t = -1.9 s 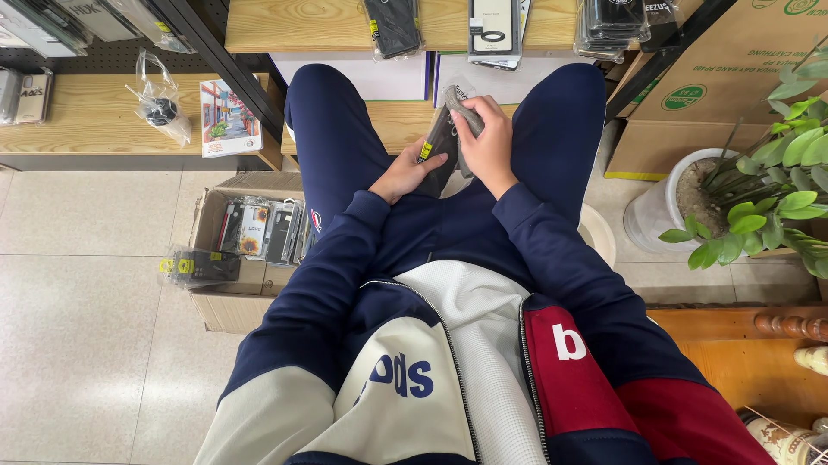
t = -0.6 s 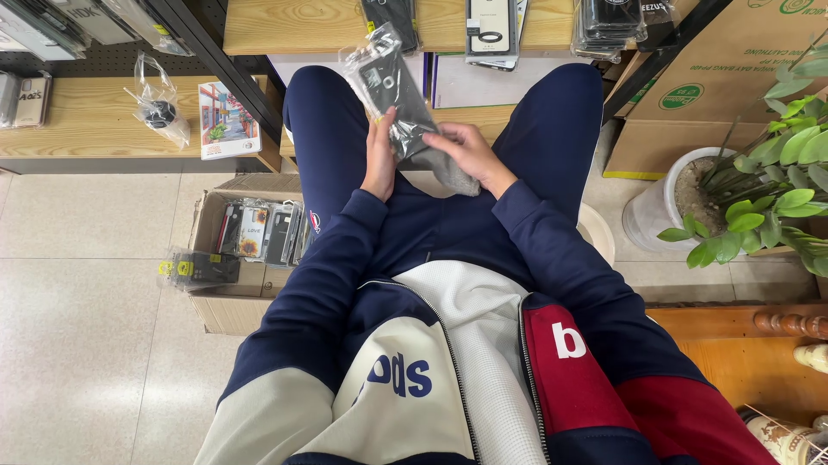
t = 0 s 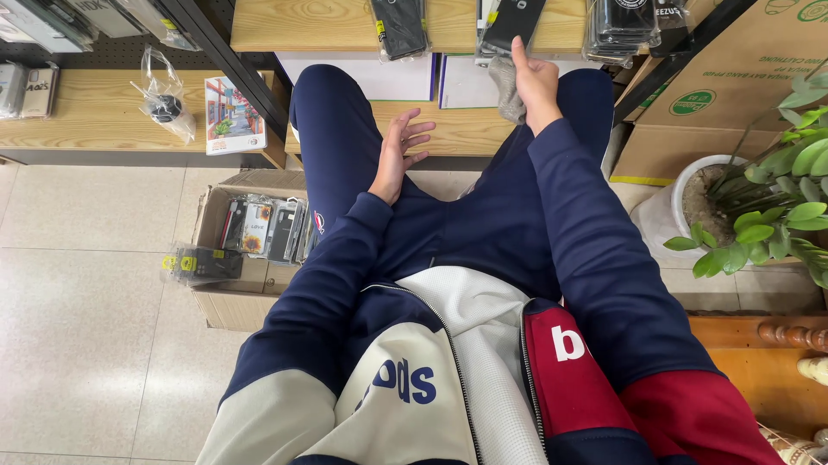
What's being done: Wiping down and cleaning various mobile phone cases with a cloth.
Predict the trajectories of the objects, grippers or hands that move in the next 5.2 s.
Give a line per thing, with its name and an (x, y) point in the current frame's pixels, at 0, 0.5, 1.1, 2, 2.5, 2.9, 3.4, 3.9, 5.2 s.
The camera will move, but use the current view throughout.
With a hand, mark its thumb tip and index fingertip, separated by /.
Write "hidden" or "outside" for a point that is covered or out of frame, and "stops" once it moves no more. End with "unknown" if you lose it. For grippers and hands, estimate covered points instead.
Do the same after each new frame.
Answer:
grey cleaning cloth: (506, 88) (499, 114) (498, 139) (499, 131) (495, 123) (484, 120) (487, 118) (466, 139) (495, 116)
black phone case in clear wrap: (400, 25) (400, 25) (410, 27) (403, 35) (433, 77) (446, 113) (459, 124) (442, 113) (462, 142)
left hand: (401, 118)/(421, 111) (425, 121)/(434, 115) (400, 47)/(386, 53) (370, 41)/(367, 49) (422, 91)/(424, 91) (440, 125)/(434, 112) (448, 136)/(445, 118) (432, 127)/(430, 110) (432, 116)/(457, 134)
right hand: (517, 40)/(512, 78) (501, 73)/(493, 93) (497, 100)/(493, 124) (484, 112)/(489, 109) (491, 109)/(492, 108) (473, 115)/(483, 99) (479, 113)/(489, 109) (455, 138)/(461, 130) (489, 108)/(499, 109)

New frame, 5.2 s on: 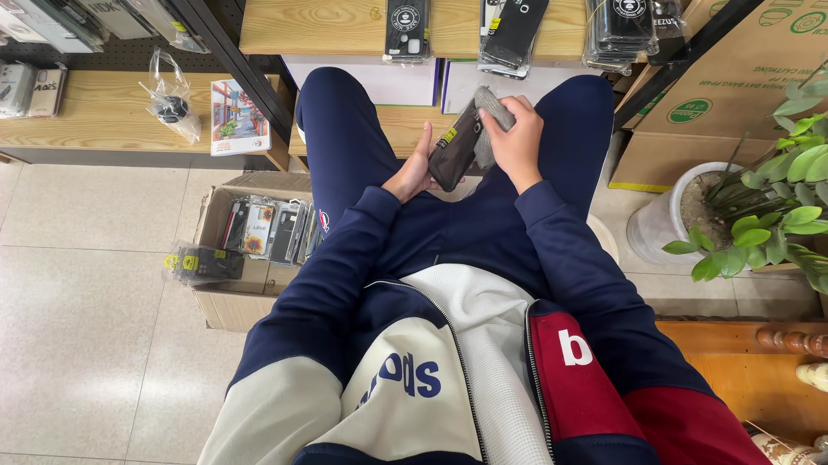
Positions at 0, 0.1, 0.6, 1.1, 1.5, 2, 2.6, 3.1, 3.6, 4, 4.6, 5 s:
grey cleaning cloth: (489, 119) (476, 128) (476, 128) (491, 113) (445, 155) (447, 153) (453, 151) (475, 129) (498, 108) (491, 115) (477, 123) (466, 135)
black phone case in clear wrap: (457, 145) (450, 144) (449, 147) (455, 145) (443, 120) (439, 119) (417, 105) (437, 113) (459, 129) (458, 146) (443, 119) (434, 119)
left hand: (427, 119)/(453, 137) (425, 121)/(448, 135) (439, 110)/(451, 122) (441, 118)/(445, 127) (398, 110)/(432, 119) (402, 114)/(425, 117) (408, 120)/(401, 111) (424, 121)/(427, 113) (460, 160)/(447, 123) (460, 168)/(460, 131) (443, 135)/(440, 120) (437, 134)/(433, 120)
right hand: (484, 112)/(493, 112) (465, 122)/(478, 118) (462, 124)/(474, 120) (482, 108)/(493, 108) (433, 153)/(441, 149) (432, 154)/(439, 147) (439, 151)/(446, 147) (458, 120)/(465, 120) (489, 106)/(493, 106) (481, 106)/(488, 105) (464, 115)/(472, 113) (451, 129)/(460, 125)

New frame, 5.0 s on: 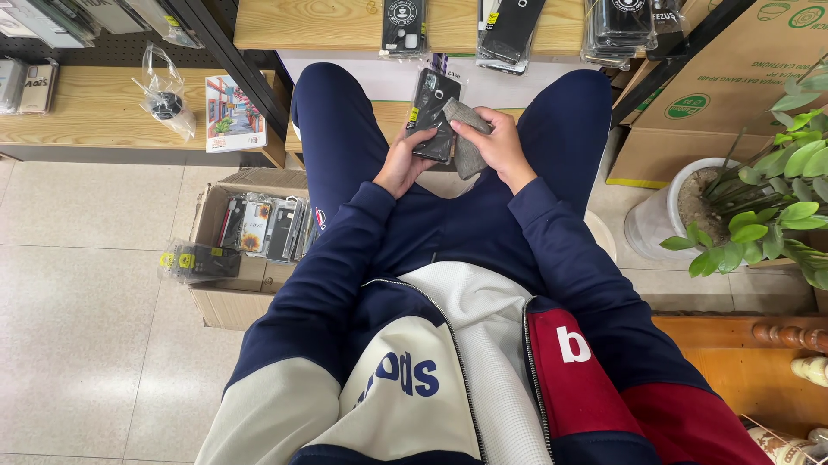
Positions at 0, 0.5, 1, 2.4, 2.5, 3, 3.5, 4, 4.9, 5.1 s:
grey cleaning cloth: (464, 132) (460, 133) (445, 146) (444, 149) (445, 148) (454, 143) (484, 112) (486, 110) (500, 102) (498, 103)
black phone case in clear wrap: (432, 115) (449, 140) (445, 127) (431, 110) (430, 111) (421, 105) (442, 115) (450, 118) (461, 131) (459, 133)
left hand: (435, 130)/(431, 116) (449, 168)/(454, 142) (405, 109)/(434, 132) (403, 99)/(419, 112) (408, 101)/(423, 112) (408, 112)/(410, 107) (429, 116)/(434, 113) (443, 124)/(437, 113) (454, 139)/(459, 121) (453, 142)/(460, 123)
right hand: (449, 125)/(458, 121) (447, 132)/(455, 124) (431, 153)/(436, 143) (429, 156)/(436, 146) (430, 151)/(436, 143) (438, 146)/(444, 141) (468, 102)/(474, 101) (476, 105)/(482, 104) (490, 95)/(494, 93) (488, 93)/(492, 91)

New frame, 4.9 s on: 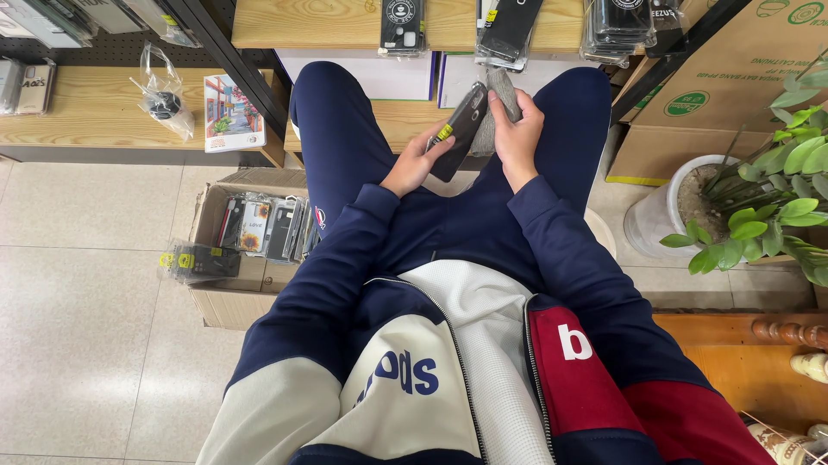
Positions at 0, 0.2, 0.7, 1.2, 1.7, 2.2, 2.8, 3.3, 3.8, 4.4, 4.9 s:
grey cleaning cloth: (498, 101) (497, 102) (497, 102) (475, 116) (463, 128) (465, 126) (484, 111) (466, 125) (469, 121) (452, 150) (492, 105)
black phone case in clear wrap: (459, 130) (458, 132) (455, 127) (440, 112) (432, 107) (440, 118) (453, 138) (448, 127) (433, 112) (416, 101) (452, 118)
left hand: (452, 138)/(458, 120) (452, 141)/(459, 122) (451, 132)/(456, 114) (427, 115)/(424, 105) (420, 112)/(415, 105) (425, 110)/(444, 120) (453, 139)/(453, 131) (444, 135)/(446, 121) (427, 120)/(414, 112) (411, 111)/(398, 104) (440, 128)/(435, 114)
right hand: (489, 94)/(493, 92) (486, 92)/(490, 90) (489, 97)/(491, 94) (463, 110)/(468, 105) (451, 124)/(456, 120) (451, 121)/(457, 117) (474, 103)/(479, 105) (451, 120)/(458, 118) (455, 114)/(461, 112) (438, 154)/(441, 146) (482, 100)/(489, 97)

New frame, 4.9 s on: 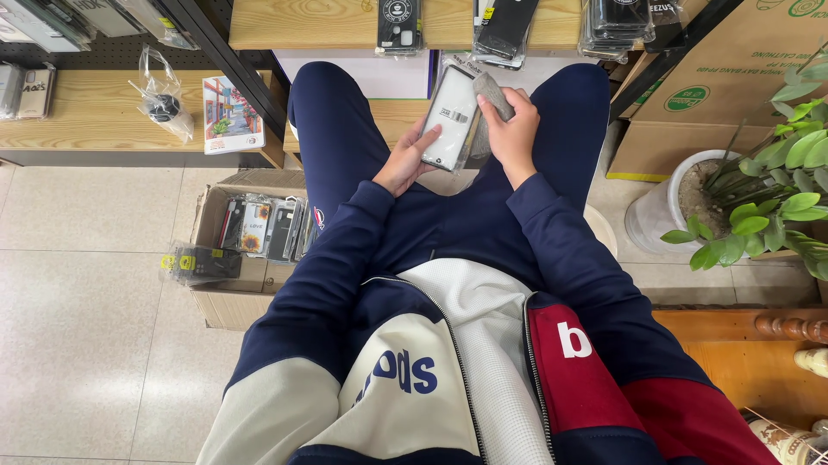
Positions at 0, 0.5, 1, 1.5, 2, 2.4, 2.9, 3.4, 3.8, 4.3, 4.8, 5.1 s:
grey cleaning cloth: (490, 103) (458, 135) (499, 99) (495, 102) (454, 137) (492, 103) (494, 100) (489, 104) (462, 124) (436, 147) (470, 121) (445, 139)
black phone case in clear wrap: (450, 118) (428, 102) (460, 130) (453, 120) (418, 99) (455, 125) (451, 123) (451, 134) (446, 138) (440, 126) (447, 143) (447, 127)
left hand: (439, 127)/(434, 114) (419, 115)/(408, 103) (447, 141)/(442, 126) (441, 129)/(435, 113) (412, 110)/(401, 97) (448, 134)/(443, 116) (433, 145)/(447, 116) (418, 116)/(455, 123) (415, 110)/(447, 120) (391, 113)/(433, 125) (413, 106)/(451, 121) (401, 109)/(444, 131)
right hand: (480, 99)/(487, 96) (445, 136)/(450, 130) (491, 97)/(497, 94) (487, 99)/(493, 97) (443, 140)/(446, 133) (484, 101)/(490, 101) (488, 101)/(500, 81) (480, 102)/(489, 99) (450, 119)/(453, 116) (425, 147)/(425, 144) (457, 115)/(464, 114) (431, 140)/(435, 134)

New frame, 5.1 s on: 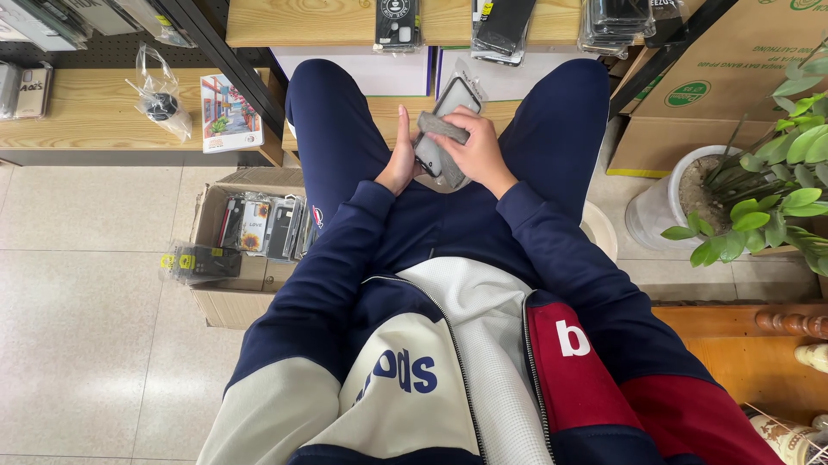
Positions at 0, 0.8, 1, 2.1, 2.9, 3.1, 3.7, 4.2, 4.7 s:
grey cleaning cloth: (444, 136) (448, 134) (471, 112) (456, 130) (475, 117) (450, 136) (480, 110) (461, 125) (454, 132)
black phone case in clear wrap: (446, 124) (444, 122) (445, 137) (437, 117) (444, 122) (425, 111) (442, 123) (430, 110) (422, 106)
left hand: (399, 106)/(443, 128) (399, 106)/(435, 117) (405, 103)/(442, 115) (397, 102)/(429, 105) (410, 102)/(434, 107) (399, 99)/(419, 104) (427, 110)/(438, 119) (410, 103)/(419, 107) (399, 106)/(406, 104)
right hand: (430, 137)/(433, 131) (436, 132)/(441, 128) (461, 107)/(468, 105) (441, 130)/(447, 123) (460, 109)/(466, 107) (436, 137)/(439, 131) (468, 106)/(473, 105) (447, 121)/(454, 121) (440, 132)/(446, 127)

